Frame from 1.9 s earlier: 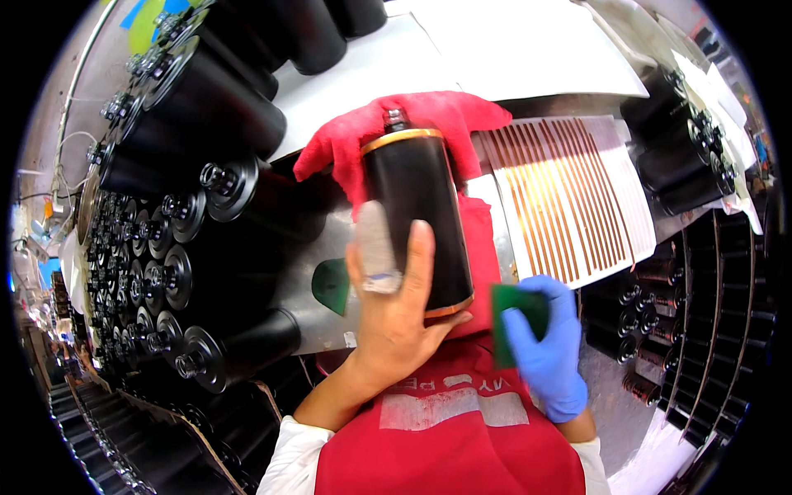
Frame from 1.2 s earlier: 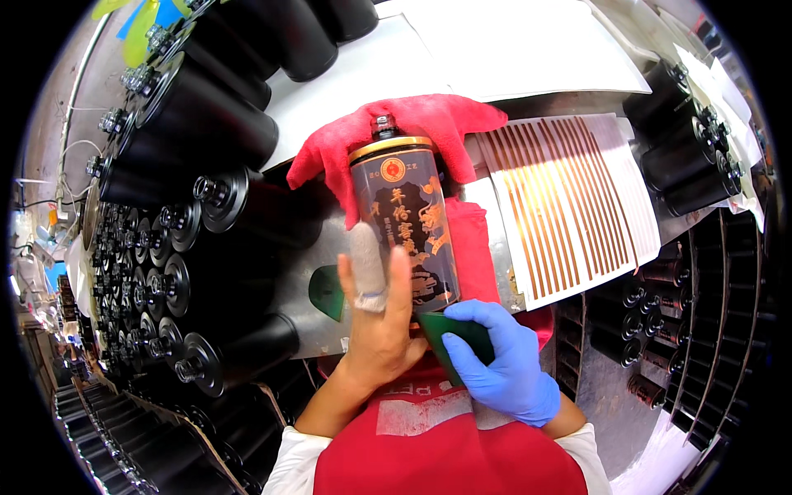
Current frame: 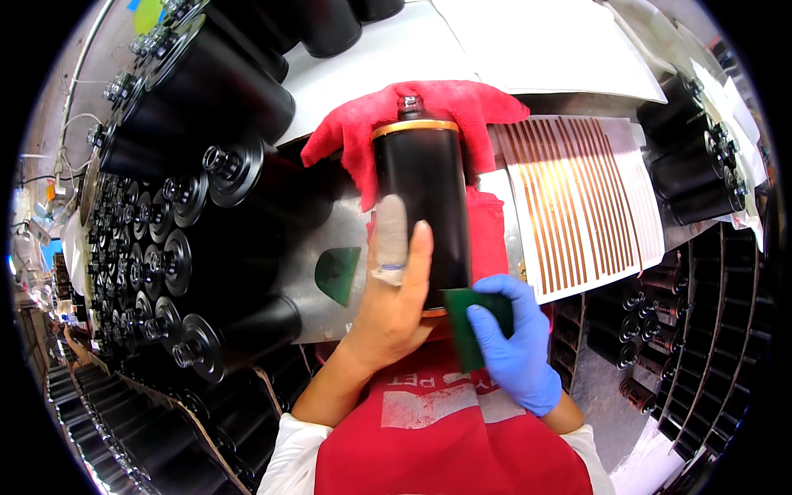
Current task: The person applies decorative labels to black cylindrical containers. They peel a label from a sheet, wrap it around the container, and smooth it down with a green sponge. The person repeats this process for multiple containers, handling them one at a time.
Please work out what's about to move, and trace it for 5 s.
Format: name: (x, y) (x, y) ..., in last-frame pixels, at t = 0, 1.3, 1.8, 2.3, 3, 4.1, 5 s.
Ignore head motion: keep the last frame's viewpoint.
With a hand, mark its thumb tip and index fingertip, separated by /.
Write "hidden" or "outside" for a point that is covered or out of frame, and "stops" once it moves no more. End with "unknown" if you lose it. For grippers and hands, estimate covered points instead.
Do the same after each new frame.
black bottle with label and gold bands: (423, 213) (406, 220) (465, 267) (650, 405) (651, 387) hidden hidden
black cylindrical bottle: hidden hidden hidden hidden hidden (574, 383) (426, 207)
green squeegee pad: (476, 325) (448, 125) (556, 224) (646, 432) (638, 365) (682, 384) (580, 106)
white cover paper sheet: (551, 49) (551, 49) (551, 49) (551, 49) (551, 49) (551, 49) (539, 22)
left hand: (456, 303)/(416, 218) (423, 303)/(365, 241) (404, 279)/(358, 239) (463, 272)/(472, 213) (498, 276)/(507, 242) (519, 437)/(589, 288) (453, 262)/(397, 194)
right hand: (472, 311)/(481, 284) (422, 102)/(418, 94) (527, 187)/(523, 170) (670, 411)/(666, 415) (655, 345)/(660, 345) (675, 328)/(677, 273) (532, 76)/(528, 69)

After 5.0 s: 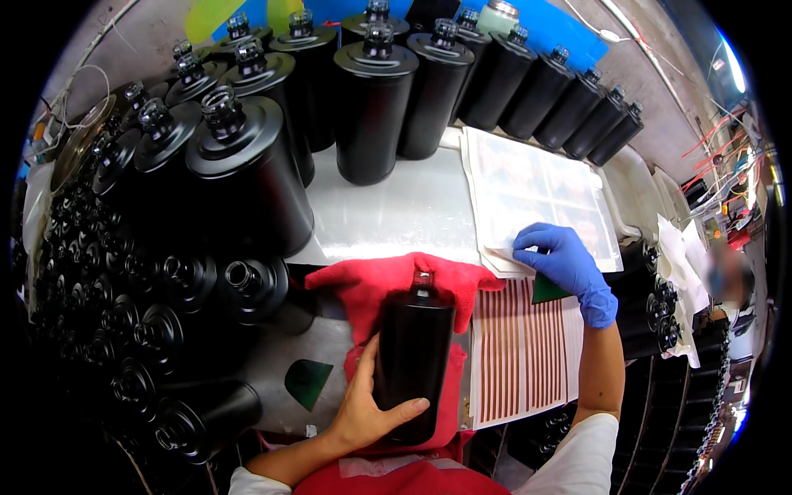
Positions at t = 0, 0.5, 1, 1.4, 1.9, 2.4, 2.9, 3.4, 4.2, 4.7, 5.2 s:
green squeegee pad: (549, 288) (628, 305) (608, 252) (648, 290) (616, 271) (595, 304) (532, 475) (481, 381) (456, 412) (474, 423) (478, 421)
white cover paper sheet: (541, 198) (603, 209) (591, 192) (679, 252) hidden hidden hidden hidden hidden hidden hidden
ornate decorative label: hidden (563, 231) (563, 231) (563, 231) (590, 230) (578, 240) (443, 454) (409, 376) (418, 369) (413, 361) (410, 354)
left hand: (426, 404)/(383, 334) (422, 401)/(379, 332) (409, 397)/(366, 333) (416, 399)/(375, 332) (423, 398)/(378, 326) (439, 394)/(387, 316) (323, 469)/(404, 393) (387, 340)/(384, 336) (414, 375)/(392, 309) (406, 400)/(385, 333) (399, 397)/(376, 326)
right hand: (520, 256)/(518, 247) (635, 270)/(631, 269) (607, 218)/(601, 210) (658, 244)/(652, 243) (611, 238)/(614, 243) (599, 250)/(603, 236) (488, 449)/(483, 412) (449, 335)/(447, 330) (433, 384)/(462, 317) (450, 390)/(449, 350) (458, 386)/(442, 362)

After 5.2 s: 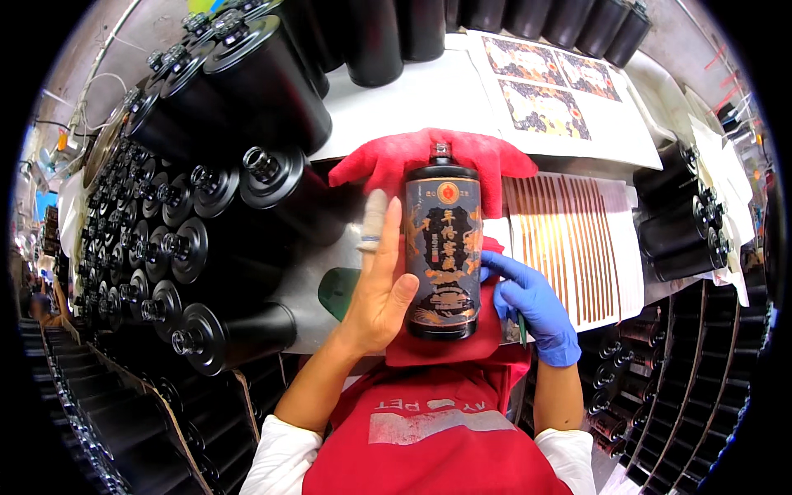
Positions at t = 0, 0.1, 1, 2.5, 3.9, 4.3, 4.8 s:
black cylindrical bottle: (443, 247) (439, 248) (435, 248) (439, 245) (435, 247) (432, 246) (427, 245)
green squeegee pad: (521, 327) (520, 314) (498, 343) (481, 253) (476, 262) (473, 284) (482, 313)
ornate decorative label: (443, 252) (440, 253) (429, 255) (428, 255) (420, 255) (419, 255) (418, 248)
left hand: (420, 277)/(392, 201) (439, 291)/(416, 222) (440, 306)/(428, 227) (441, 275)/(435, 212) (440, 295)/(451, 232) (447, 308)/(455, 244) (477, 348)/(465, 293)
right hand: (494, 281)/(478, 259) (504, 258)/(483, 254) (457, 313)/(460, 259) (484, 183)/(492, 176) (478, 191)/(496, 173) (466, 215)/(483, 191) (478, 242)/(490, 216)

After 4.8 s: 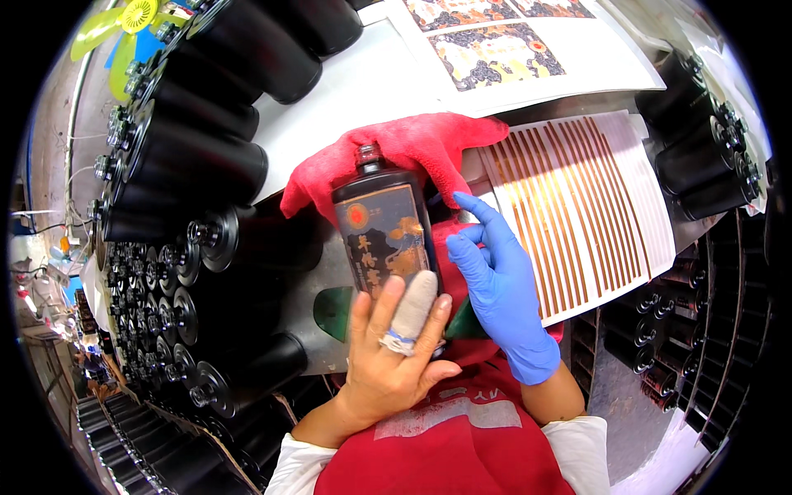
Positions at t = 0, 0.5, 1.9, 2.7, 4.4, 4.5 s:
green squeegee pad: (465, 322) (502, 321) (464, 304) (468, 280) (487, 305) (487, 304)
ornate decorative label: (389, 257) (397, 269) (394, 266) (393, 265) (401, 269) (401, 269)
left hand: (463, 363)/(442, 302) (426, 322)/(414, 265) (410, 286)/(357, 206) (342, 230)/(354, 198) (376, 268)/(352, 202) (377, 265)/(353, 200)
right hand: (444, 244)/(460, 202) (481, 246)/(486, 210) (406, 239)/(408, 219) (403, 219)/(409, 221) (429, 257)/(422, 229) (430, 251)/(423, 228)

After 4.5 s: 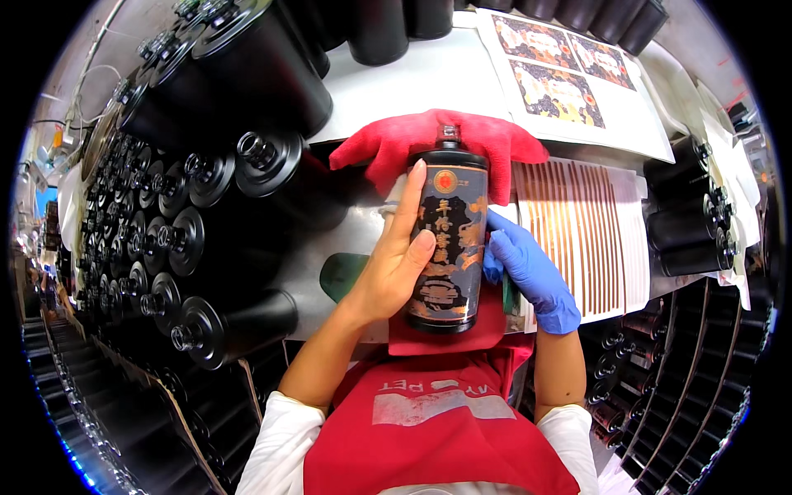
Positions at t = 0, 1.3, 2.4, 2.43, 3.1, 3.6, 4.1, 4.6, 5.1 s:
green squeegee pad: (507, 295) (521, 269) (491, 99) (478, 94) (501, 227) (531, 237) (530, 258) (503, 262) (474, 330)
dark green rounded squeegee pad: (340, 276) (340, 276) (352, 268) (352, 270) (419, 212) (376, 238) (379, 261) (390, 276) (345, 269)
left hand: (432, 233)/(419, 170) (425, 194)/(436, 190) (353, 282)/(330, 249) (354, 285)/(331, 252) (421, 187)/(406, 172) (386, 219)/(371, 206) (388, 247)/(369, 230) (384, 262)/(375, 249) (348, 262)/(335, 249)
right hand: (473, 235)/(461, 216) (499, 191)/(471, 212) (482, 139)/(472, 115) (484, 116)/(474, 92) (499, 208)/(512, 175) (519, 226)/(527, 198) (518, 244)/(527, 217) (504, 246)/(511, 221) (488, 333)/(495, 327)

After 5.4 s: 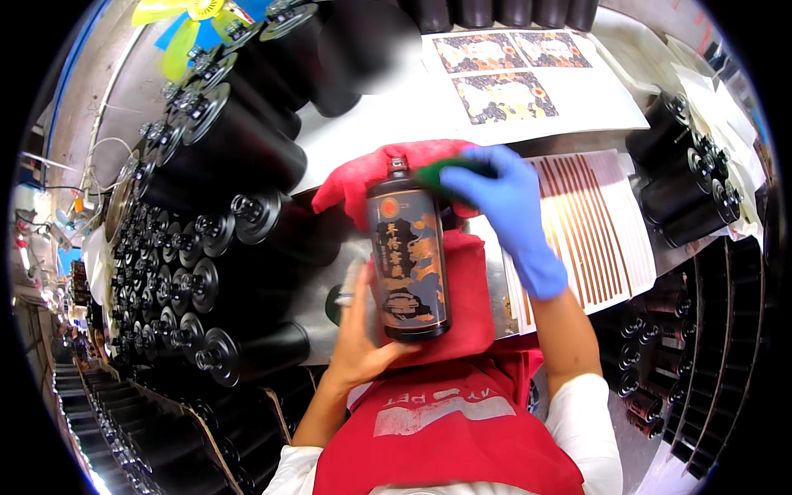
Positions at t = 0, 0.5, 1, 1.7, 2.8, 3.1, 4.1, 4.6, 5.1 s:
black cylindrical bottle: (408, 257) (418, 255) (420, 256) (429, 256) (420, 255) (420, 257) (422, 256) (406, 239) (406, 239)
green squeegee pad: (448, 176) (438, 215) (444, 198) (411, 236) (649, 355) (668, 323) (621, 305) (645, 368) (608, 373)
ornate decorative label: (408, 261) (424, 258) (432, 256) (445, 261) (432, 254) (441, 257) (433, 256) (421, 234) (421, 234)
thin gold strip: hidden hidden hidden hidden (632, 279) (623, 253) (583, 264) (543, 314) (499, 323)
left hand: (411, 333)/(375, 270) (423, 324)/(394, 278) (439, 330)/(398, 285) (449, 334)/(397, 284) (446, 336)/(389, 265) (434, 328)/(392, 265) (428, 331)/(384, 266) (435, 336)/(446, 265) (445, 333)/(450, 336)
right hand: (448, 191)/(452, 175) (438, 233)/(440, 216) (443, 239)/(437, 217) (417, 240)/(406, 210) (650, 308)/(644, 301) (676, 255)/(657, 270) (610, 256)/(611, 266) (663, 336)/(628, 357) (551, 375)/(566, 342)

